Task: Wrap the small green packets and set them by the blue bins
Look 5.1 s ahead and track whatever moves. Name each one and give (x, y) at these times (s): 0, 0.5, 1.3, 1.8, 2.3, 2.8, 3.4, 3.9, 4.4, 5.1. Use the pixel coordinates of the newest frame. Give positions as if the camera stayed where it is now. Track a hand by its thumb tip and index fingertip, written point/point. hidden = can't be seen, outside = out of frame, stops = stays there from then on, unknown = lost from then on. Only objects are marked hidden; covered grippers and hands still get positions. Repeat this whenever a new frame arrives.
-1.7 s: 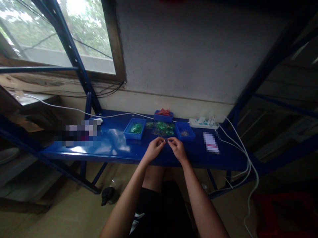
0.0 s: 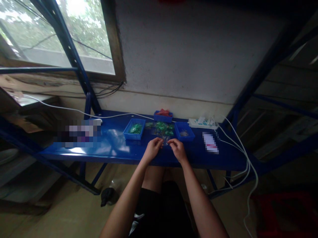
clear packet of small brownish parts: (165, 141) (184, 134) hidden hidden hidden hidden hidden hidden hidden hidden
small packet of green parts: (168, 132) (168, 132) (168, 132) (168, 132) (167, 128) (163, 130) (164, 138) stops
right hand: (171, 143)/(167, 143) (174, 141)/(174, 131) (168, 143)/(165, 138) (167, 136)/(164, 134) (165, 132)/(164, 133) (166, 127)/(164, 129) (169, 139)/(170, 139) stops

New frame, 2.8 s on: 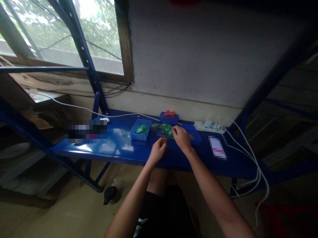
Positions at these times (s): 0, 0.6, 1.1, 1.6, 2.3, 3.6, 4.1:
small packet of green parts: (171, 133) (172, 141) (173, 142) (173, 143) (173, 143) stops
left hand: (165, 143)/(168, 140) (171, 143)/(170, 145) (172, 144)/(170, 142) (172, 144)/(170, 145) (172, 145)/(170, 145) (171, 144)/(168, 148) (171, 144)/(168, 148)
right hand: (173, 129)/(171, 131) (176, 141)/(176, 141) (177, 142)/(177, 141) (177, 142)/(177, 143) (177, 143)/(176, 143) (177, 144)/(176, 146) (177, 144)/(176, 146)

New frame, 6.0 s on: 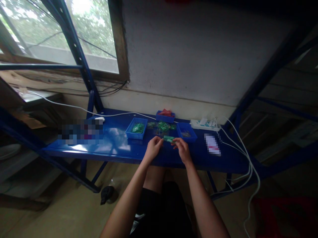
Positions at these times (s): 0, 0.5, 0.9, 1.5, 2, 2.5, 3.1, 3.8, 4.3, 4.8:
small packet of green parts: (168, 139) (170, 140) (168, 141) (170, 141) (168, 144) (140, 128) (139, 127) (137, 128) hidden hidden
clear packet of small dark parts: (157, 132) (157, 132) (157, 132) (157, 132) (157, 132) (157, 132) (157, 132) (157, 132) (155, 132) (164, 143)
left hand: (164, 139)/(162, 144) (166, 140)/(164, 144) (168, 143)/(168, 142) (167, 147)/(168, 146) (166, 141)/(164, 141) (143, 126)/(144, 126) (145, 129)/(144, 129) (157, 137)/(157, 138) (154, 137)/(156, 138) (163, 145)/(165, 144)
right hand: (176, 141)/(172, 141) (173, 143)/(171, 143) (171, 142)/(169, 141) (171, 142)/(170, 142) (172, 142)/(170, 143) (168, 145)/(166, 145) (167, 148)/(164, 147) (167, 148)/(164, 147) (167, 147)/(165, 147) (168, 146)/(166, 149)

